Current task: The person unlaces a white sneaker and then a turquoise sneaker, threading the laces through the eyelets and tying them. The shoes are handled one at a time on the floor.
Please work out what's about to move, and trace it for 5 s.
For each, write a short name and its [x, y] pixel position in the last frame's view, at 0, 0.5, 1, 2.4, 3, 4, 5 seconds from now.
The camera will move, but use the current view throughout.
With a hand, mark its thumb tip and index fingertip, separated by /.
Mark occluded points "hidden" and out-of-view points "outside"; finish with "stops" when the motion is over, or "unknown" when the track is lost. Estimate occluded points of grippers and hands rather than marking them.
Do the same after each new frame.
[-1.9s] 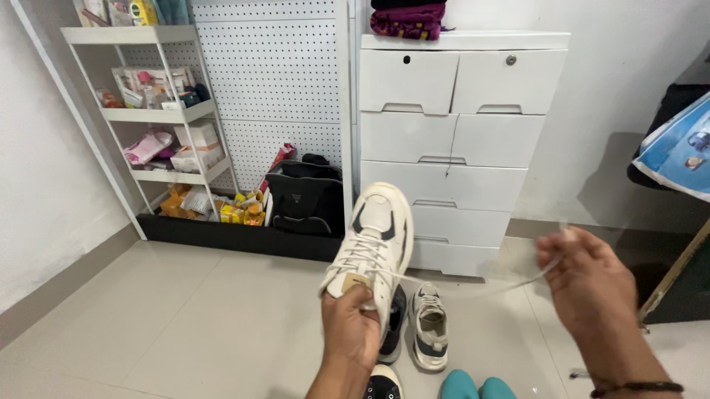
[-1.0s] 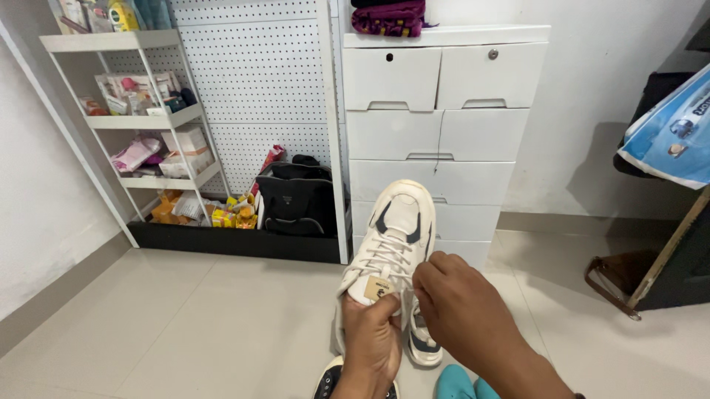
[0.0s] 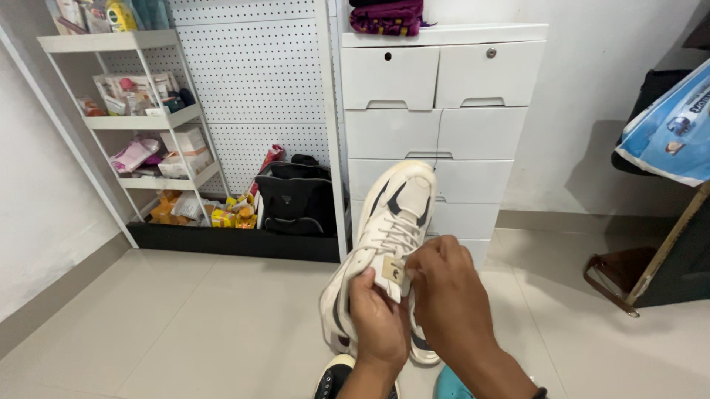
white sneaker: [382, 242] [416, 226] [415, 217] [446, 331] [426, 352] [425, 353] [432, 373]
white shoelace: [397, 239] [397, 266] [401, 234] [443, 339] [428, 352] [419, 357] [425, 366]
left hand: [368, 276]/[391, 259] [392, 257]/[402, 247] [384, 243]/[409, 251] [406, 361]/[424, 337] [389, 365]/[412, 348] [399, 373]/[422, 358] [415, 363]/[429, 377]
right hand: [416, 274]/[415, 265] [250, 348]/[252, 337] [403, 269]/[406, 265] [468, 286]/[477, 273] [449, 333]/[442, 306] [418, 366]/[423, 367] [431, 364]/[434, 361]

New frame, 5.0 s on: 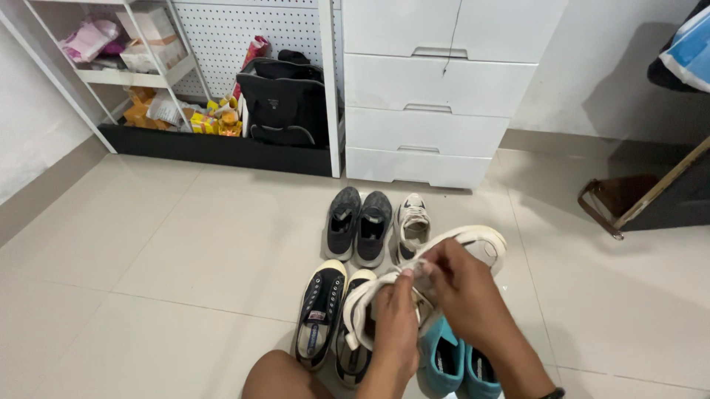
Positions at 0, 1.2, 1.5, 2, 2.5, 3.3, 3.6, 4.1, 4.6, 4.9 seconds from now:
white sneaker: [422, 279] [439, 279] [443, 277] [445, 282] [462, 289] [464, 285] stops
white shoelace: [417, 273] [437, 275] [437, 273] [452, 281] [468, 292] [471, 282] [473, 283] [473, 287] [460, 277] [453, 269]
left hand: [406, 270]/[419, 283] [428, 263]/[444, 276] [427, 263]/[444, 274] [436, 264]/[450, 275] [446, 266]/[458, 283] [439, 263]/[447, 269] [434, 270]/[445, 274] [448, 275]/[452, 291] [447, 271]/[453, 290] [452, 279]/[460, 283]
right hand: [423, 270]/[427, 268] [442, 271]/[442, 269] [445, 275]/[452, 277] [462, 270]/[469, 270] [477, 272]/[473, 261] [477, 260]/[476, 253] [483, 259]/[479, 253] [483, 259]/[478, 257] [467, 275]/[459, 257] [472, 264]/[464, 249]

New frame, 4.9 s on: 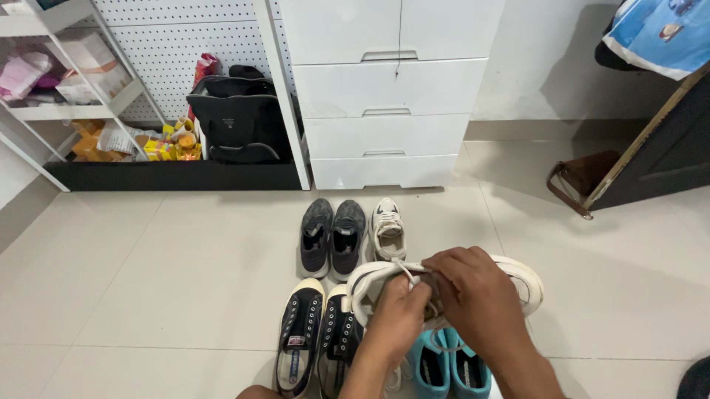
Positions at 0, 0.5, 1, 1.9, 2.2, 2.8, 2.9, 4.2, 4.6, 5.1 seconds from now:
white sneaker: [435, 294] [425, 286] [419, 275] [424, 271] [429, 274] [432, 277] [433, 279] [416, 211] [407, 205] [377, 203]
white shoelace: [419, 284] [416, 291] [416, 282] [419, 280] [424, 283] [429, 282] [429, 283] [410, 212] [404, 211] [381, 220]
left hand: [423, 291]/[431, 294] [407, 276]/[425, 274] [405, 263]/[423, 261] [411, 258]/[424, 254] [417, 258]/[432, 251] [425, 252]/[434, 244] [425, 255]/[434, 248] [371, 222]/[398, 206] [363, 218]/[390, 204] [336, 227]/[362, 208]
right hand: [438, 276]/[428, 261] [441, 291]/[423, 272] [427, 279]/[421, 258] [443, 265]/[422, 248] [443, 260]/[425, 252] [441, 256]/[434, 246] [443, 256]/[436, 247] [439, 251]/[446, 239] [420, 258]/[423, 271] [457, 247]/[465, 260]

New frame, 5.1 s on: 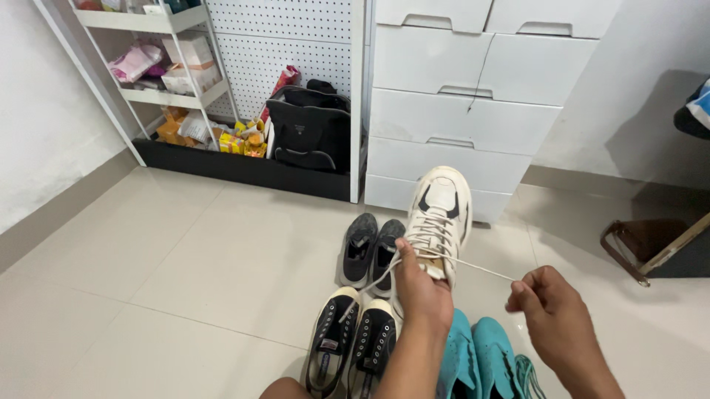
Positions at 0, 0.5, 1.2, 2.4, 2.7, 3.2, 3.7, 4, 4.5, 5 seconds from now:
white sneaker: [437, 227] [430, 225] [445, 233] [446, 233] [446, 237] [446, 242] [452, 242] [453, 240] [442, 235] [444, 237]
white shoelace: [437, 244] [445, 249] [443, 249] [451, 256] [451, 258] [449, 260] [452, 259] [451, 257] [444, 253] [450, 252]
left hand: [395, 242]/[420, 230] [374, 245]/[410, 224] [452, 275]/[438, 247] [459, 280]/[450, 245] [460, 282]/[448, 246] [461, 287]/[446, 252] [462, 288]/[451, 256] [468, 285]/[454, 256] [459, 278]/[455, 256] [461, 274]/[459, 261]
right hand: [513, 285]/[518, 300] [661, 283]/[644, 286] [494, 287]/[485, 285] [485, 281]/[482, 280] [480, 282]/[476, 285] [479, 283]/[480, 284] [476, 284]/[476, 289] [484, 282]/[483, 285] [476, 288]/[481, 279] [474, 290]/[480, 274]

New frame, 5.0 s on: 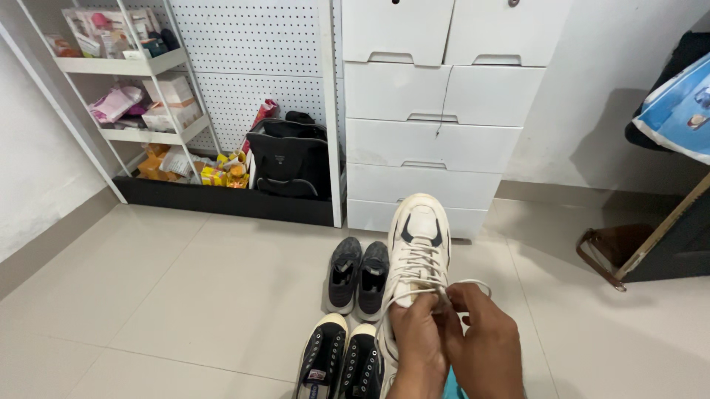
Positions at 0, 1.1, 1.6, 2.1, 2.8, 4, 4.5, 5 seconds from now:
white sneaker: [417, 257] [412, 264] [421, 258] [441, 243] [390, 211] [462, 271] [446, 273] [412, 280]
white shoelace: [422, 273] [435, 267] [446, 259] [454, 250] [401, 222] [450, 267] [454, 264] [440, 285]
left hand: [434, 293]/[432, 280] [439, 287]/[455, 306] [446, 279]/[461, 282] [454, 272]/[464, 273] [392, 235]/[395, 220] [423, 253]/[454, 259] [420, 254]/[457, 264] [392, 250]/[418, 266]
right hand: [446, 308]/[450, 292] [456, 317]/[448, 291] [458, 307]/[462, 294] [476, 290]/[479, 280] [511, 274]/[505, 277] [445, 283]/[450, 271] [446, 281]/[452, 271] [477, 265]/[464, 269]

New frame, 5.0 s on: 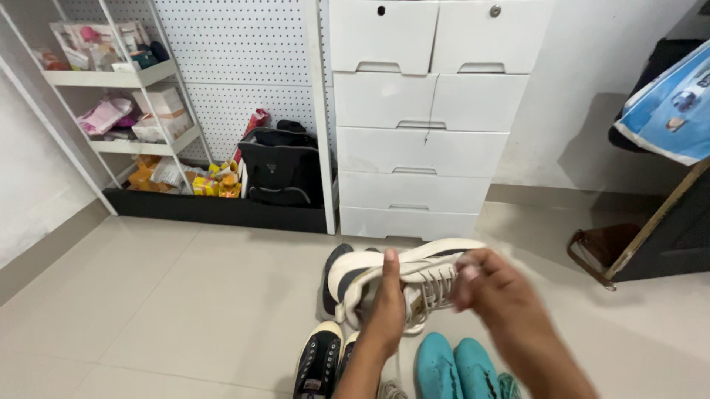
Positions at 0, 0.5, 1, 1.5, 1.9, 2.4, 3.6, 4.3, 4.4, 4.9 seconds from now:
white sneaker: [408, 284] [433, 297] [431, 298] [427, 296] [440, 304] [451, 309] [428, 244] [365, 234] [378, 239] [407, 243]
white shoelace: [435, 288] [453, 307] [454, 311] [449, 318] [441, 297] [447, 311] [440, 246] [363, 225] [372, 228] [407, 243]
left hand: [387, 254]/[413, 270] [415, 280]/[436, 298] [427, 291]/[444, 306] [430, 293]/[446, 304] [429, 287]/[461, 294] [441, 290]/[455, 303] [415, 290]/[404, 265] [354, 265]/[351, 246] [363, 269]/[361, 252] [394, 282]/[390, 260]
right hand: [471, 267]/[458, 272] [520, 222]/[511, 217] [446, 284]/[444, 276] [454, 283]/[442, 279] [442, 299]/[428, 275] [462, 292]/[446, 273] [427, 293]/[429, 284] [491, 264]/[488, 270] [466, 261]/[468, 255] [443, 282]/[449, 256]

